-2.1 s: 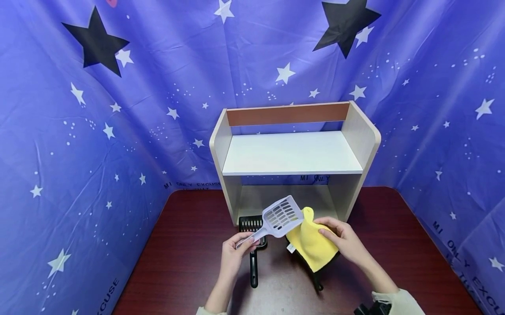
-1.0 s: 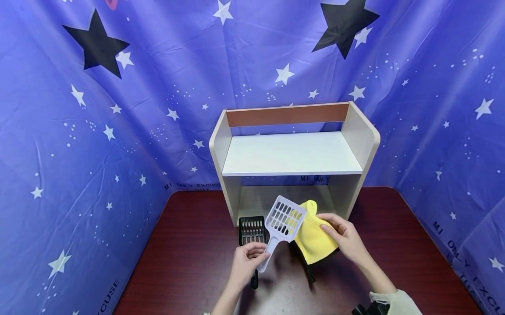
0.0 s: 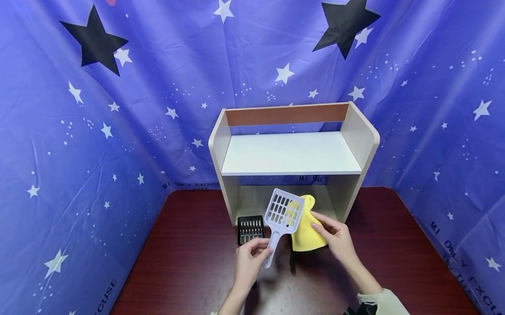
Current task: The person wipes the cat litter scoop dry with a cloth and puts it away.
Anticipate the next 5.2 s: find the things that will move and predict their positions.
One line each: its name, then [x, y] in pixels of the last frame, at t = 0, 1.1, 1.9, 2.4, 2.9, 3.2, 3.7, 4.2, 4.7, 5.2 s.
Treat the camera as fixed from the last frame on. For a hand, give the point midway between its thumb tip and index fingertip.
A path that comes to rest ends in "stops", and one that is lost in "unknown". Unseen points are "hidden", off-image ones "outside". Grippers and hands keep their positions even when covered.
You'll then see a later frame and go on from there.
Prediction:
light lavender litter scoop: [282, 218] [277, 214] [271, 215] [273, 219] [277, 222] [278, 222] [278, 220] [277, 217] stops
yellow cloth: [308, 227] [295, 247] [299, 246] [306, 233] [305, 227] [306, 228] [305, 234] [302, 238] [299, 242] [295, 249]
right hand: [317, 221] [299, 237] [307, 234] [315, 222] [313, 215] [313, 218] [310, 223] [308, 228] [303, 233] [296, 239]

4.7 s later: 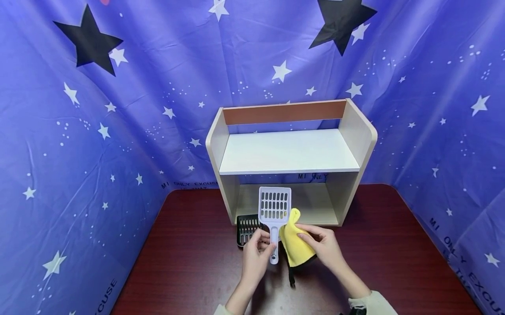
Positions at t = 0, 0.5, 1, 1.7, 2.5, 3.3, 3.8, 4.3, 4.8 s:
light lavender litter scoop: [275, 214] [276, 215] [267, 210] [251, 197] [240, 176] [238, 151] [238, 143] [240, 144] [243, 148]
yellow cloth: [297, 241] [294, 248] [293, 249] [293, 250] [297, 253] stops
left hand: [278, 244] [280, 245] [272, 239] [257, 227] [244, 205] [241, 176] [241, 163] [242, 159] [243, 158]
right hand: [302, 232] [295, 237] [297, 237] [301, 240] [305, 242] [306, 243] stops

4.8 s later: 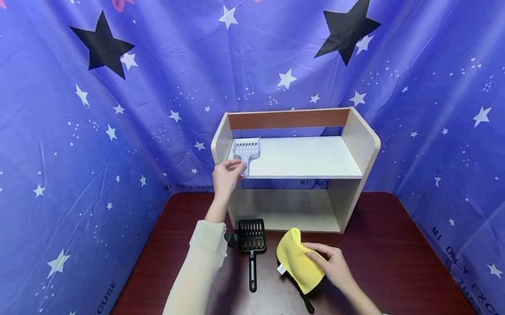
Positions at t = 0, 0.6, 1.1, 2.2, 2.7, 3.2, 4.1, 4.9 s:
left hand: [247, 162] [244, 162] [241, 165] [229, 198] [230, 224] [238, 245] [253, 262] [252, 261]

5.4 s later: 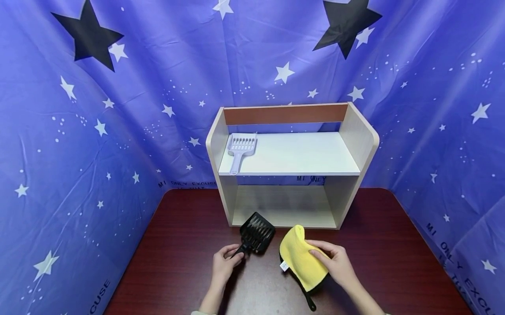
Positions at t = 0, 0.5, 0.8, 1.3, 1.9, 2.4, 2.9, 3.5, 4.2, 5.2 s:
black litter scoop: [253, 237] [260, 233] [263, 231] [271, 235] [276, 240] [279, 244] [281, 246] [281, 244] [280, 238] [276, 232]
yellow cloth: [303, 258] [303, 258] [300, 259] [300, 255] [299, 250] [298, 251] [299, 252] [303, 250] [309, 242] [298, 240]
left hand: [244, 253] [246, 249] [248, 247] [255, 250] [260, 251] [267, 253] [270, 255] [268, 254] [260, 251] [260, 245]
right hand: [313, 248] [312, 245] [308, 246] [307, 240] [303, 230] [303, 228] [305, 228] [311, 227] [320, 224] [310, 226]

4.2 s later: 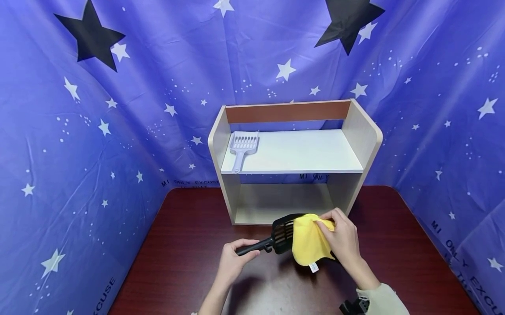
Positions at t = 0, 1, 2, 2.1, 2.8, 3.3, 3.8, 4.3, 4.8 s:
yellow cloth: [312, 240] [300, 238] [301, 240] [301, 241] [304, 242] [305, 242] [306, 241] [310, 237] [319, 234]
left hand: [263, 249] [263, 244] [271, 247] [272, 248] [275, 249] [272, 249] [269, 249] [265, 248] [259, 248]
right hand: [323, 222] [313, 224] [309, 224] [310, 224] [312, 223] [315, 222] [317, 222] [322, 221] [331, 217]

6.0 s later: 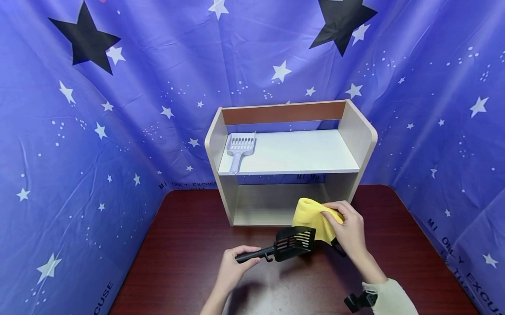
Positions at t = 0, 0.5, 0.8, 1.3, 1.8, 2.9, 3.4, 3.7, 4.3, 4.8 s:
yellow cloth: [316, 219] [302, 225] [294, 233] [293, 235] [297, 231] [315, 238] [313, 236] [307, 234] [296, 236] [295, 236]
right hand: [327, 210] [310, 222] [301, 235] [304, 238] [310, 232] [322, 229] [318, 227] [313, 228] [304, 234] [305, 237]

